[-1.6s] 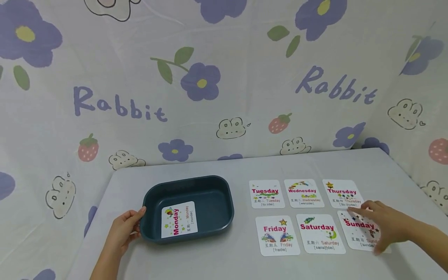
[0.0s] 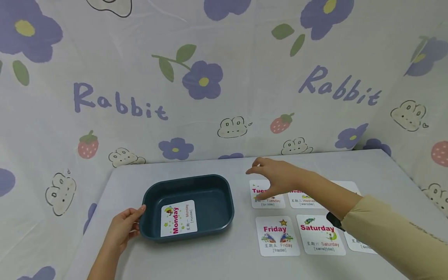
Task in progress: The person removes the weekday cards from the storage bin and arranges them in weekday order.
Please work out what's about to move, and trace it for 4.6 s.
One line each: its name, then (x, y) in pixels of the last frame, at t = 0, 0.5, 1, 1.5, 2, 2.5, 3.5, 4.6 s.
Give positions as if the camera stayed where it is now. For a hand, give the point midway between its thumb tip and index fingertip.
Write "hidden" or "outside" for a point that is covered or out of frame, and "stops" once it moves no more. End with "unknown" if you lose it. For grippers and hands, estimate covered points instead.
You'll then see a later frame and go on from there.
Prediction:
right hand: (252, 183) (220, 190) (194, 197) (186, 211) (189, 211) (187, 213) (183, 213) (182, 210)

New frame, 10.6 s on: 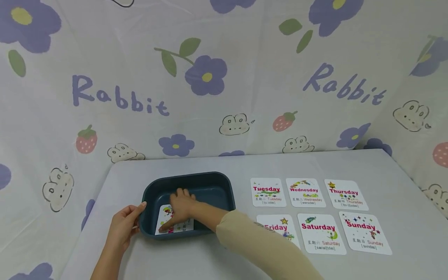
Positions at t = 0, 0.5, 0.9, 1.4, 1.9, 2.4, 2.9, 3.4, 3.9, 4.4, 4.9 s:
right hand: (177, 210) (185, 209) (185, 208) (186, 208) (187, 209) (182, 209) (180, 209) (188, 206) (192, 209) (189, 211) (184, 212)

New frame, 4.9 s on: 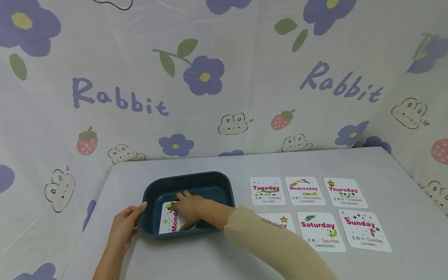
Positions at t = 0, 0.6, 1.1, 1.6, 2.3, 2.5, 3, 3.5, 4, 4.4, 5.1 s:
white Monday flashcard: (178, 216) (178, 215) (179, 216) (180, 216) (179, 215) (178, 216) (177, 216) (180, 212) (183, 194) (188, 189) (237, 192)
right hand: (184, 211) (185, 207) (185, 208) (186, 207) (185, 209) (184, 208) (185, 210) (185, 206) (187, 190) (193, 186) (236, 188)

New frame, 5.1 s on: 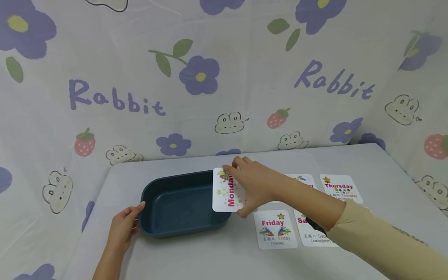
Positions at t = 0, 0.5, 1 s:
white Monday flashcard: (233, 189) (272, 215) (287, 272)
right hand: (233, 185) (266, 209) (276, 258)

